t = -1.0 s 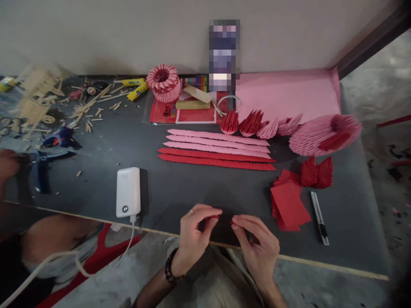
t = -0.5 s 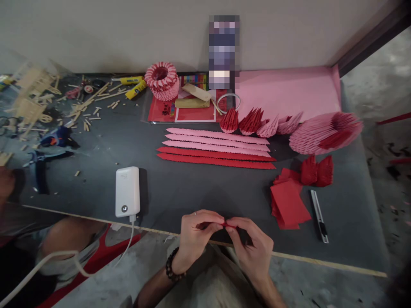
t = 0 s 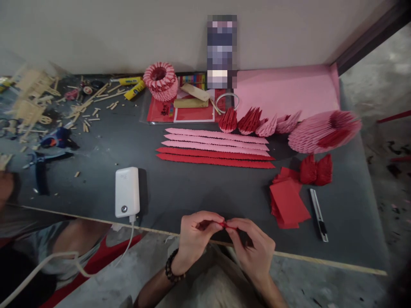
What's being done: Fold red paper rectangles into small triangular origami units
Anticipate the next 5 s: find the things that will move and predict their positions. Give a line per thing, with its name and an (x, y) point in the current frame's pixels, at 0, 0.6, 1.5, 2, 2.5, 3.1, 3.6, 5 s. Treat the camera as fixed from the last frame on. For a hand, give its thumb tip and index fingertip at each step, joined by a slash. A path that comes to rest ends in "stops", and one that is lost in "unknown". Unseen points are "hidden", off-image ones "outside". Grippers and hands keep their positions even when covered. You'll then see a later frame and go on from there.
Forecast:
folded red paper triangle: (223, 224) (223, 224) (224, 225) (226, 229) (209, 204) stops
red origami paper piece: (290, 202) (290, 202) (290, 202) (290, 202) (286, 201) (232, 220) (228, 223) (228, 226)
left hand: (222, 223)/(225, 222) (222, 224)/(224, 223) (216, 223)/(223, 221) (218, 226)/(228, 227) (207, 209)/(209, 198) (227, 234)/(226, 211) (227, 232)/(227, 230) (221, 224)/(222, 227)
right hand: (230, 229)/(228, 227) (232, 229)/(228, 227) (231, 228)/(229, 221) (230, 227)/(226, 222) (278, 211)/(290, 197) (249, 233)/(244, 220) (239, 234)/(237, 231) (237, 225)/(239, 221)

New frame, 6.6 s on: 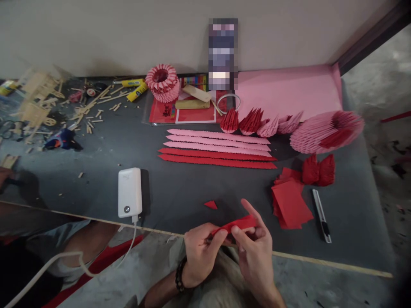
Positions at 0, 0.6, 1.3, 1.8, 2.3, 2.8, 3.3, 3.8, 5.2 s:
red origami paper piece: (234, 225) (231, 219) (229, 220) (229, 220) (229, 217) (231, 219) (230, 226) (229, 222) (229, 235)
left hand: (223, 229)/(227, 239) (225, 225)/(224, 236) (222, 223)/(226, 226) (221, 219)/(218, 220) (222, 215)/(216, 221) (225, 217)/(213, 199) (223, 219)/(220, 232) (231, 227)/(228, 235) (220, 232)/(236, 227)
right hand: (235, 224)/(247, 203) (230, 227)/(231, 233) (226, 227)/(228, 232) (225, 228)/(226, 233) (226, 227)/(227, 233) (226, 224)/(229, 230) (244, 230)/(242, 217) (238, 229)/(233, 228) (237, 237)/(235, 239)

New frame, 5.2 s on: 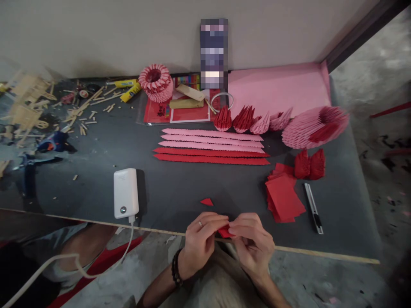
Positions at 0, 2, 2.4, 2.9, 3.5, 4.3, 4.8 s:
red origami paper piece: (224, 230) (217, 219) (218, 220) (221, 217) (222, 214) (222, 216) (219, 219)
left hand: (215, 227)/(230, 222) (219, 214)/(223, 217) (222, 215)/(225, 218) (229, 214)/(229, 219) (232, 221)/(228, 215) (222, 215)/(227, 218) (225, 222)/(224, 220)
right hand: (232, 231)/(229, 233) (233, 232)/(227, 223) (236, 230)/(225, 224) (243, 226)/(237, 220) (234, 218)/(233, 221) unknown

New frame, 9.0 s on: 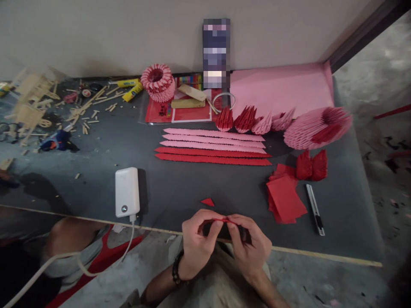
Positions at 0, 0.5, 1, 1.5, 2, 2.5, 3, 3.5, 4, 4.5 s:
folded red paper triangle: (208, 202) (208, 202) (208, 202) (208, 202) (210, 203) (220, 211) stops
red origami paper piece: (224, 220) (226, 220) (223, 224) (229, 227) (227, 219) (226, 213) stops
left hand: (221, 221)/(224, 219) (223, 220)/(225, 219) (224, 225)/(223, 223) (217, 227)/(229, 223) (206, 204)/(211, 193) (217, 210)/(224, 208) stops
right hand: (230, 224)/(230, 222) (230, 223)/(228, 219) (229, 228)/(229, 222) (234, 223)/(229, 225) (234, 215)/(228, 213) (234, 215)/(228, 215) (237, 214)/(229, 213) (235, 215)/(229, 213) (235, 216)/(224, 211) (238, 217)/(227, 214)

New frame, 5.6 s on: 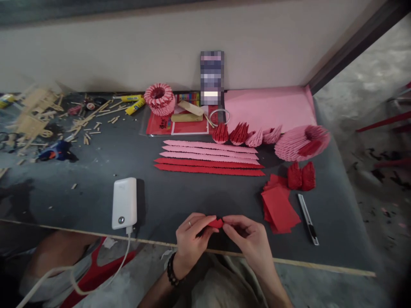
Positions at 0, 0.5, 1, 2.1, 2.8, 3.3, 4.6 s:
folded red paper triangle: (216, 223) (219, 235) (221, 231) (205, 208) stops
red origami paper piece: (219, 223) (221, 235) (223, 231) (206, 208) stops
red origami paper piece: (281, 210) (281, 210) (281, 210) (277, 205) (222, 223) (220, 224) (227, 224)
left hand: (214, 225)/(218, 219) (214, 233)/(223, 228) (216, 230)/(224, 225) (200, 221)/(203, 206) (216, 228)/(217, 229) (213, 228)/(216, 228) (216, 225)/(216, 221)
right hand: (226, 226)/(224, 222) (224, 232)/(223, 231) (225, 230)/(225, 228) (271, 215)/(274, 212) (232, 231)/(233, 228) (231, 225)/(231, 223) (235, 220)/(246, 205)

